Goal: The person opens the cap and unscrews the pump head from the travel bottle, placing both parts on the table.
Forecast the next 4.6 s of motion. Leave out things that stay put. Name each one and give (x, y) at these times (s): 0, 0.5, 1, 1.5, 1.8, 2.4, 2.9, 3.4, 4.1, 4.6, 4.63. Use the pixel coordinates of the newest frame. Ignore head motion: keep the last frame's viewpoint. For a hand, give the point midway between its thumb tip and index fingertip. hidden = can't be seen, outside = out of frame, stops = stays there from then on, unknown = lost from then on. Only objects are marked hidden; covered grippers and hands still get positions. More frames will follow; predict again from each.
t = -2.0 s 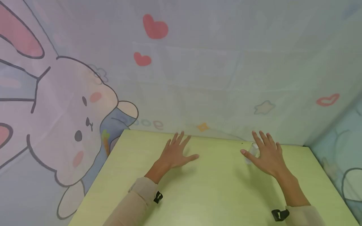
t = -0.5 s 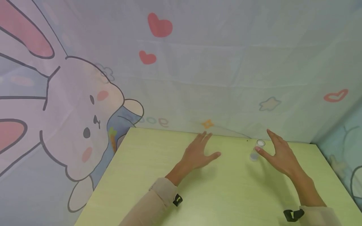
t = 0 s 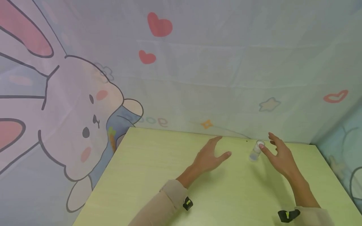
small clear travel bottle: (255, 154) (255, 154) (255, 154) (255, 154) (255, 154) (256, 154) (252, 154) (240, 154) (223, 158) (215, 161) (215, 161)
clear plastic cap: (260, 144) (260, 144) (260, 144) (260, 144) (260, 144) (260, 145) (256, 145) (244, 145) (225, 148) (218, 150) (218, 150)
white pump head: (259, 145) (259, 145) (259, 145) (259, 145) (259, 145) (259, 146) (256, 146) (244, 147) (225, 150) (217, 152) (217, 152)
left hand: (222, 142) (226, 142) (231, 144) (237, 145) (242, 145) (246, 147) (245, 147) (234, 148) (216, 151) (209, 153) (209, 153)
right hand: (259, 137) (263, 139) (264, 141) (260, 145) (259, 146) (256, 147) (252, 147) (240, 149) (222, 152) (216, 155) (216, 155)

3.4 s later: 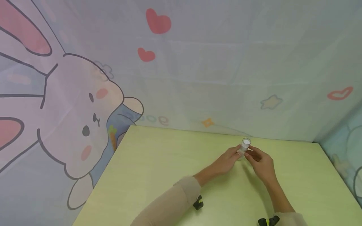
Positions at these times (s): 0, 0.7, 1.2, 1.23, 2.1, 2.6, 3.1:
small clear travel bottle: (242, 153) (224, 156) (216, 159) (216, 159) (213, 162) stops
clear plastic cap: (245, 143) (226, 146) (219, 148) (218, 148) (214, 151) stops
white pump head: (245, 145) (226, 148) (218, 150) (218, 150) (214, 153) stops
left hand: (235, 146) (217, 149) (210, 151) (209, 151) (206, 154) (206, 154) (212, 153)
right hand: (241, 147) (223, 150) (217, 153) (216, 153) (212, 156) (214, 155) (212, 148)

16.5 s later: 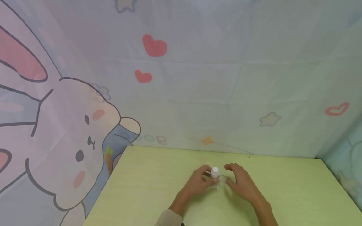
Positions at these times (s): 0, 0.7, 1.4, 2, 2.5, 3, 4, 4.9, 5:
right hand: (222, 168) (212, 163) (210, 166) stops

